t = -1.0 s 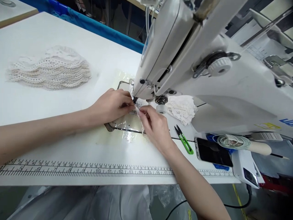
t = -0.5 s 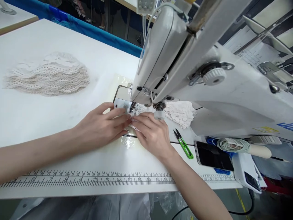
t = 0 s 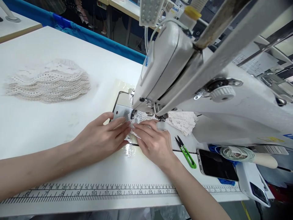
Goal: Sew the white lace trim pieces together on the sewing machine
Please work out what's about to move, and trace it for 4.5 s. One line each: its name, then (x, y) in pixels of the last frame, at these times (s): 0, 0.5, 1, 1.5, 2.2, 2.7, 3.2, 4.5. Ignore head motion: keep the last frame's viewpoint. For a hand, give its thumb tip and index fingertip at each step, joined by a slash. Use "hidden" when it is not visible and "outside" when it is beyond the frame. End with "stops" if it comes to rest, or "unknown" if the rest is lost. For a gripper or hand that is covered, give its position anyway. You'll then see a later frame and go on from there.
white lace trim piece: (139, 119) (140, 119) (138, 119) (138, 119) (139, 128) (118, 122) (119, 112) (120, 114)
left hand: (129, 136)/(131, 129) (129, 131)/(128, 125) (128, 127)/(131, 123) (129, 123)/(131, 119) (131, 134)/(122, 133) (107, 105)/(115, 107) (126, 133)/(130, 124) (126, 130)/(129, 128)
right hand: (139, 131)/(132, 130) (133, 132)/(132, 126) (134, 130)/(132, 123) (135, 127)/(133, 120) (148, 123)/(141, 119) (149, 131)/(133, 126) (143, 132)/(131, 128) (138, 125)/(131, 126)

